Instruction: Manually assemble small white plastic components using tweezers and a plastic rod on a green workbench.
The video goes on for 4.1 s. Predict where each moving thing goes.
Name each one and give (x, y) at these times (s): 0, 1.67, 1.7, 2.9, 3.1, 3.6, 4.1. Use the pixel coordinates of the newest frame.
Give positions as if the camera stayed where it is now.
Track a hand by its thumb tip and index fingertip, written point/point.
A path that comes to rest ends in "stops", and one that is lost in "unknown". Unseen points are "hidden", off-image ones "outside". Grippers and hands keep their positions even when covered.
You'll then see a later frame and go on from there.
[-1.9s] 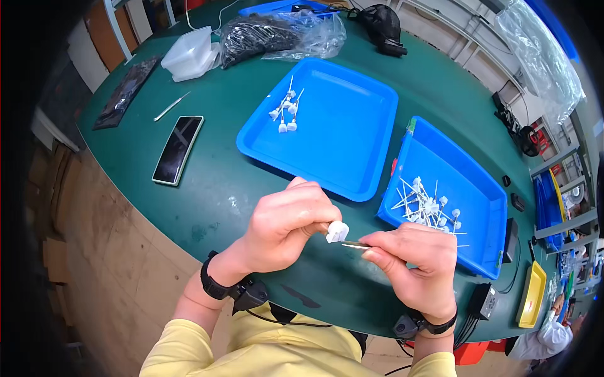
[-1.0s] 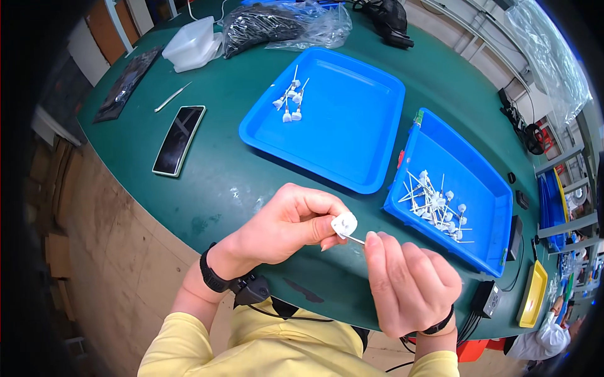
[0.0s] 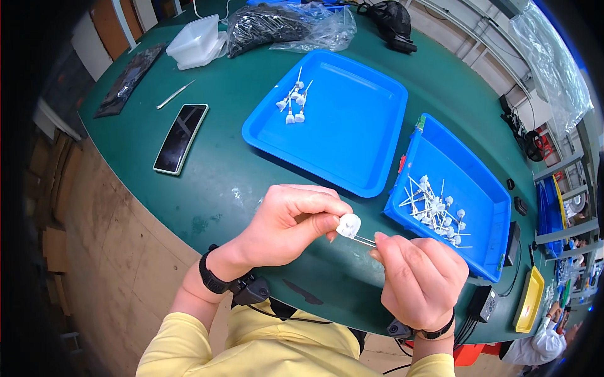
metal tweezers: (366, 242) (512, 280) (515, 279) (387, 239) (383, 242) (384, 245) (383, 239)
white plastic component with stem: (299, 117) (299, 117) (299, 117) (356, 222) (353, 228) (358, 235) (358, 231)
left hand: (345, 220)/(348, 225) (425, 178)/(443, 162) (415, 161)/(436, 148) (350, 223)/(361, 208) (348, 230)/(358, 213) (348, 236)/(361, 220) (348, 232)/(360, 219)
right hand: (390, 249)/(387, 232) (498, 282)/(518, 254) (502, 280)/(521, 252) (397, 250)/(412, 230) (405, 252)/(407, 234) stops

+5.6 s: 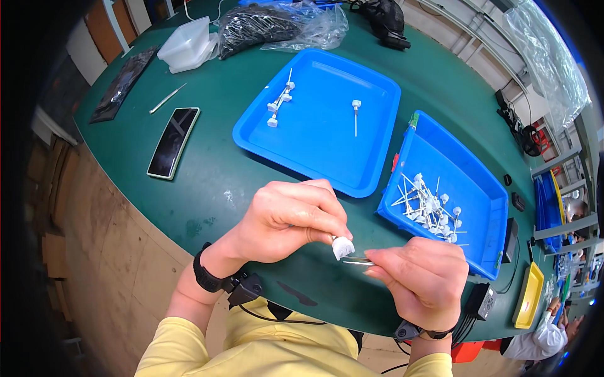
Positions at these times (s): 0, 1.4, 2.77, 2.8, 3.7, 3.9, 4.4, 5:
metal tweezers: (359, 261) (359, 257) (360, 247) (361, 244) (362, 258) (356, 254) (369, 259) (356, 259)
white plastic component with stem: (343, 248) (343, 247) (345, 235) (345, 233) (326, 246) (325, 242) (325, 241) (335, 245)
left hand: (336, 245)/(347, 236) (337, 249)/(345, 238) (340, 244)/(346, 233) (341, 243)/(347, 232) (332, 245)/(343, 238) (332, 246)/(343, 239) (330, 237)/(337, 228) (333, 247)/(338, 238)
right hand: (373, 269)/(377, 255) (381, 263)/(373, 252) (381, 258)/(375, 241) (381, 256)/(376, 238) (382, 263)/(380, 246) (379, 261)/(371, 243) (374, 268)/(377, 249) (364, 267)/(369, 253)

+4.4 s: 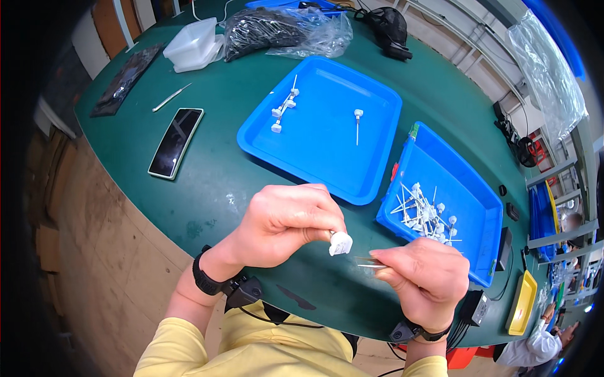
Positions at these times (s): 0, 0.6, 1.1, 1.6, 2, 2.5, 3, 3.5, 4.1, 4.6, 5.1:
metal tweezers: (371, 263) (358, 263) (361, 251) (361, 258) (357, 256) (503, 283) (544, 282) (495, 275) (378, 252) (378, 247) (374, 267)
white plastic component with stem: (340, 243) (343, 252) (345, 238) (337, 241) (339, 247) (393, 220) hidden hidden hidden hidden hidden
white plastic component with stem: (359, 115) (359, 115) (359, 115) (359, 115) (359, 115) (359, 115) (376, 125) (398, 139) (362, 237) (366, 239) (355, 258)
left hand: (334, 241)/(341, 233) (336, 251)/(341, 242) (336, 246)/(351, 244) (329, 242)/(345, 239) (333, 248)/(347, 246) (384, 220)/(390, 212) (369, 120)/(355, 116) (383, 144)/(380, 136) (346, 232)/(346, 225) (351, 237)/(346, 230) (341, 253)/(344, 243)
right hand: (375, 271)/(380, 253) (365, 271)/(371, 257) (384, 262)/(377, 248) (387, 264)/(380, 248) (378, 266)/(373, 247) (474, 283)/(504, 251) (532, 290)/(541, 260) (480, 277)/(507, 248) (399, 259)/(402, 242) (404, 265)/(403, 241) (383, 274)/(391, 258)

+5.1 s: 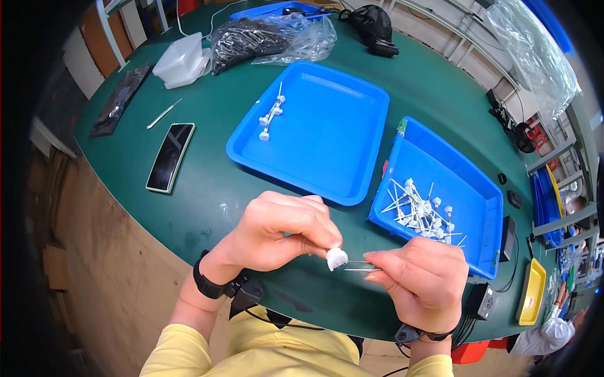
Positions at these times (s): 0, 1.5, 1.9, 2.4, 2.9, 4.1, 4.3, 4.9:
metal tweezers: (361, 267) (352, 282) (354, 274) (356, 251) (357, 249) (355, 263) (355, 260) (346, 258)
white plastic component with stem: (336, 258) (338, 277) (344, 266) (345, 239) (347, 237) (338, 247) (338, 244) (336, 231)
left hand: (327, 254)/(327, 244) (326, 272)/(332, 264) (328, 263)/(331, 256) (338, 244)/(331, 233) (337, 238)/(332, 230) (327, 247)/(319, 239) (327, 245)/(318, 238) (323, 221)/(318, 217)
right hand: (371, 273)/(375, 257) (359, 286)/(357, 274) (375, 277)/(365, 265) (381, 257)/(368, 241) (361, 255)/(366, 242) (378, 260)/(372, 248) (376, 261)/(370, 246) (361, 267)/(359, 253)

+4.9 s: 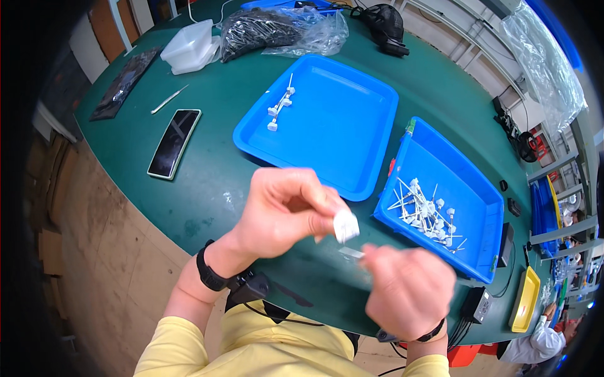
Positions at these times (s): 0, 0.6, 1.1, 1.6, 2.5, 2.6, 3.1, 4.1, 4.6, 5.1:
metal tweezers: (354, 254) (365, 257) (369, 261) (359, 267) (360, 253) (359, 252) (377, 258) (360, 254) (362, 240) (361, 251)
white plastic component with stem: (345, 226) (351, 242) (348, 241) (351, 256) (349, 243) (348, 240) (343, 236) (348, 243) (350, 224) (343, 238)
left hand: (335, 215)/(329, 210) (340, 240)/(334, 230) (337, 242)/(334, 230) (338, 254)/(338, 243) (338, 242)/(333, 235) (339, 239)/(333, 232) (333, 229)/(340, 225) (339, 237)/(344, 230) (343, 222)/(343, 217) (330, 231)/(341, 227)
right hand: (368, 263)/(368, 249) (385, 257)/(382, 244) (385, 260)/(387, 247) (382, 273)/(374, 253) (383, 261)/(380, 242) (382, 260)/(379, 240) (371, 271)/(385, 245) (368, 261)/(371, 249) (385, 251)/(380, 230) (381, 254)/(379, 240)

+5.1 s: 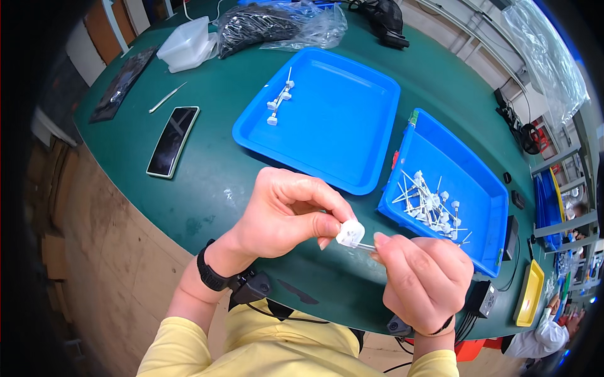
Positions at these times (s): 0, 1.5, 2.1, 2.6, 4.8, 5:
metal tweezers: (368, 247) (503, 255) (551, 283) (491, 268) (373, 229) (372, 239)
white plastic component with stem: (350, 233) (362, 199) hidden hidden hidden hidden
white plastic component with stem: (272, 120) (272, 120) hidden hidden (353, 211) (351, 218)
left hand: (336, 226)/(347, 222) (360, 200)/(357, 191) (292, 113)/(292, 108) (297, 118)/(294, 117) (344, 215)/(344, 199) (343, 220)/(340, 205)
right hand: (389, 250)/(387, 235) (488, 257)/(510, 240) (544, 280)/(558, 255) (462, 271)/(485, 247) (377, 241)/(387, 212) (383, 247)/(391, 227)

